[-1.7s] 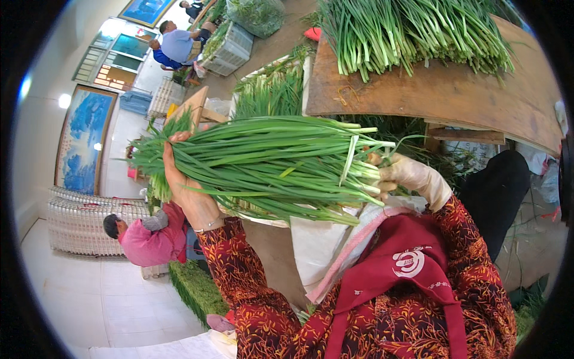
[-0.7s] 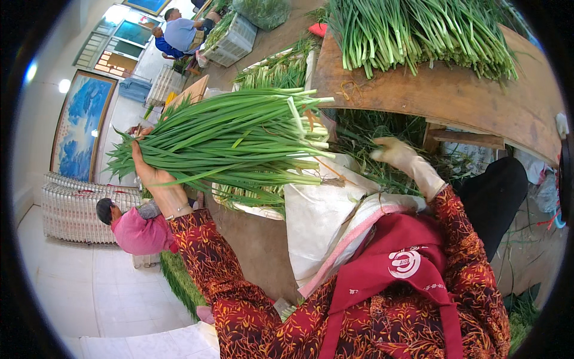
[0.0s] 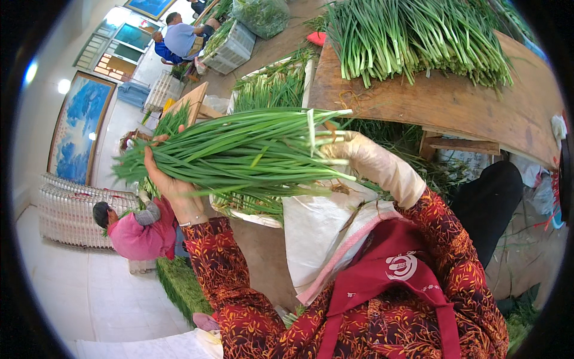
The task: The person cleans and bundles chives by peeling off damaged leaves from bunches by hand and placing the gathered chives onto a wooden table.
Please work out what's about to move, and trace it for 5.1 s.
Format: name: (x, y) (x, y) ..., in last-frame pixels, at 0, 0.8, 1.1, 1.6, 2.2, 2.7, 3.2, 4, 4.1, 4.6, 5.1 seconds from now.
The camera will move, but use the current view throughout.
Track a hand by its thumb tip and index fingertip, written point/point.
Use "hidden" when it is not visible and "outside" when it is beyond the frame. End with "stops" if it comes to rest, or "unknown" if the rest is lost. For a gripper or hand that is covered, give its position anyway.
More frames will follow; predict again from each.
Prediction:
bunch of green chives: (238, 153) (237, 134) (207, 108) (206, 98) (209, 104) (204, 105) (200, 129) (211, 135) (217, 127) (232, 118) (244, 100)
left hand: (149, 145)/(161, 138) (140, 109)/(147, 105) (120, 119)/(128, 107) (106, 115)/(116, 100) (116, 103)/(129, 92) (107, 105)/(113, 101) (103, 118)/(105, 116) (116, 119)/(120, 119) (119, 109)/(125, 104) (148, 91)/(154, 81) (130, 77)/(134, 67)
right hand: (326, 148)/(311, 138) (341, 149)/(319, 144) (396, 157)/(394, 155) (300, 137)/(281, 142) (294, 136)/(297, 133) (399, 171)/(390, 156) (384, 177)/(383, 175) (369, 107)/(355, 99) (367, 105)/(349, 89) (394, 160)/(393, 172) (358, 140)/(345, 134)

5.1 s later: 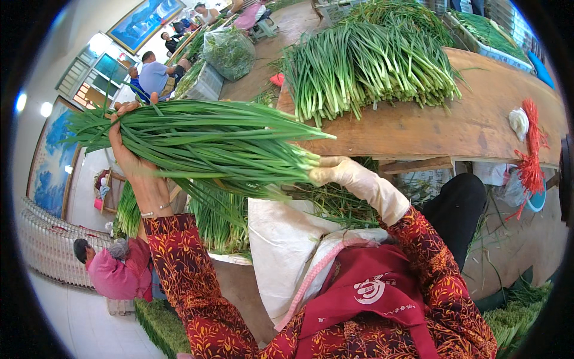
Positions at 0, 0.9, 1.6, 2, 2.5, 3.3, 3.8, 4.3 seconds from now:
bunch of green chives: (211, 144) (238, 150) (239, 163) (242, 160) (245, 168) (244, 167) (255, 183) (265, 182)
left hand: (116, 116)/(119, 107) (141, 112)/(149, 111) (138, 115)/(142, 113) (137, 121)/(141, 119) (152, 136)/(156, 130) (152, 124)/(152, 123) (164, 133)/(163, 132) (177, 121)/(177, 122)
right hand: (311, 173)/(302, 169) (324, 175)/(311, 167) (331, 208)/(310, 192) (334, 190)/(313, 180) (324, 206)/(309, 198) (330, 191)/(307, 188) (343, 210)/(313, 199) (351, 221)/(319, 206)

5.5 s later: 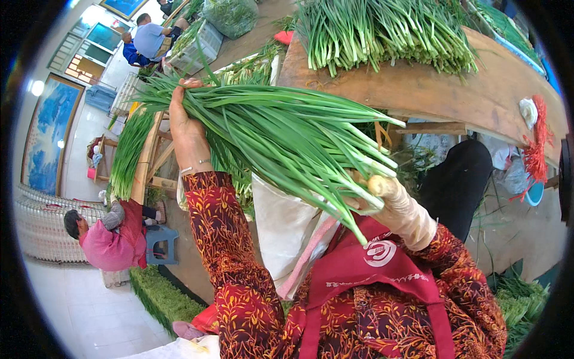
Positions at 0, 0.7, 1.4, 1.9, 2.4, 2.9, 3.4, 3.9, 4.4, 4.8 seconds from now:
bunch of green chives: (278, 135) (262, 149) (280, 163) (204, 110) (170, 126) (189, 109) (181, 95) (176, 87) (171, 94) (179, 109)
left hand: (177, 84)/(181, 80) (173, 112)/(175, 112) (197, 102)/(197, 106) (148, 130)/(139, 109) (86, 116)/(92, 114) (97, 76)/(103, 78) (90, 73)/(96, 74) (85, 73)/(97, 67) (83, 91)/(86, 72) (81, 91)/(92, 78)
right hand: (377, 184)/(340, 163) (369, 195)/(327, 202) (369, 228)/(342, 214) (447, 189)/(446, 211) (279, 143)/(274, 114) (311, 92)/(309, 105) (273, 119)/(267, 120) (268, 109)/(253, 116) (288, 139)/(288, 120) (294, 145)/(293, 135)

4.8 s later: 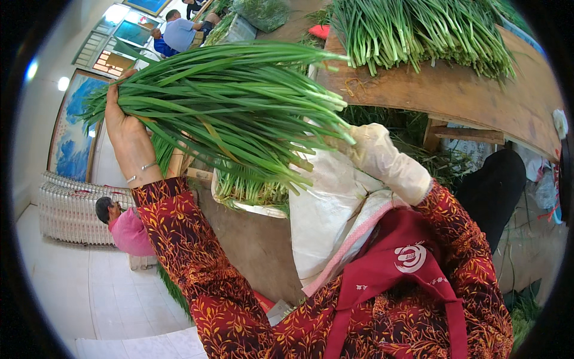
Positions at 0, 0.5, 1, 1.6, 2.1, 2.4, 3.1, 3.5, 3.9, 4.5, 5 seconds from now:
bunch of green chives: (220, 101) (226, 88) (217, 83) (217, 84) (219, 82) (228, 86) (232, 77) (252, 40) (302, 23) (313, 81) (267, 121)
left hand: (114, 83)/(125, 71) (110, 79)/(119, 63) (111, 83)/(119, 65) (115, 75)/(124, 66) (120, 70)/(131, 61) (135, 53)/(145, 52) (154, 42)/(161, 42) outside outside outside (167, 94)/(174, 98)
right hand: (338, 142)/(337, 131) (337, 119)/(332, 100) (348, 140)/(344, 146) (396, 171)/(404, 173) (320, 144)/(322, 146) (340, 141)/(342, 134) (419, 172)/(417, 176) (295, 82)/(299, 10) (285, 10)/outside (366, 112)/(354, 101) (421, 158)/(419, 160)

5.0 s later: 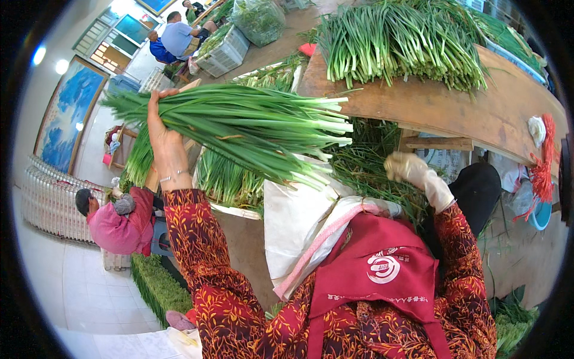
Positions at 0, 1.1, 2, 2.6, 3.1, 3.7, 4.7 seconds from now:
bunch of green chives: (242, 124) (264, 203) (264, 204) (259, 195) stops
left hand: (156, 89)/(162, 94) (200, 204)/(205, 196) (197, 204)/(201, 193) (192, 187)/(192, 176) (193, 186)/(191, 175) (194, 184)/(196, 174) (198, 195)/(199, 184)
right hand: (388, 164)/(386, 167) (311, 182)/(315, 180) (363, 172)/(364, 175) (340, 144)/(337, 143) (305, 159)/(303, 154) (306, 159)/(307, 155) (383, 174)/(388, 167)

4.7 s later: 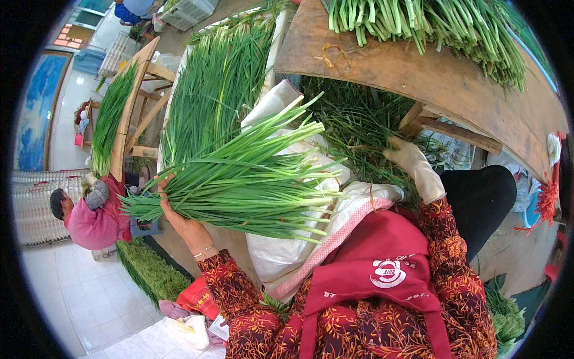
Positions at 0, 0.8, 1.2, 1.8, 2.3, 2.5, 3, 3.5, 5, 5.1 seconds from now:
bunch of green chives: (240, 181) (243, 180) (233, 170) (233, 176) (227, 180) (227, 176) (236, 172) (228, 165) (235, 168) (235, 167)
left hand: (164, 195)/(163, 178) (167, 190)/(161, 174) (152, 179)/(149, 161) (157, 194)/(146, 177) (153, 198)/(145, 178) (151, 193)/(147, 173) (158, 196)/(154, 180) (157, 189)/(152, 172) (167, 198)/(161, 182) (165, 195)/(161, 180)
right hand: (386, 152)/(391, 142) (361, 126)/(350, 141) (321, 109)/(318, 109) (326, 166)/(328, 154) (321, 152)/(323, 144) (322, 141)/(323, 134) (387, 118)/(375, 137) (307, 104)/(310, 115) (303, 139)/(290, 137) (293, 138)/(280, 137)

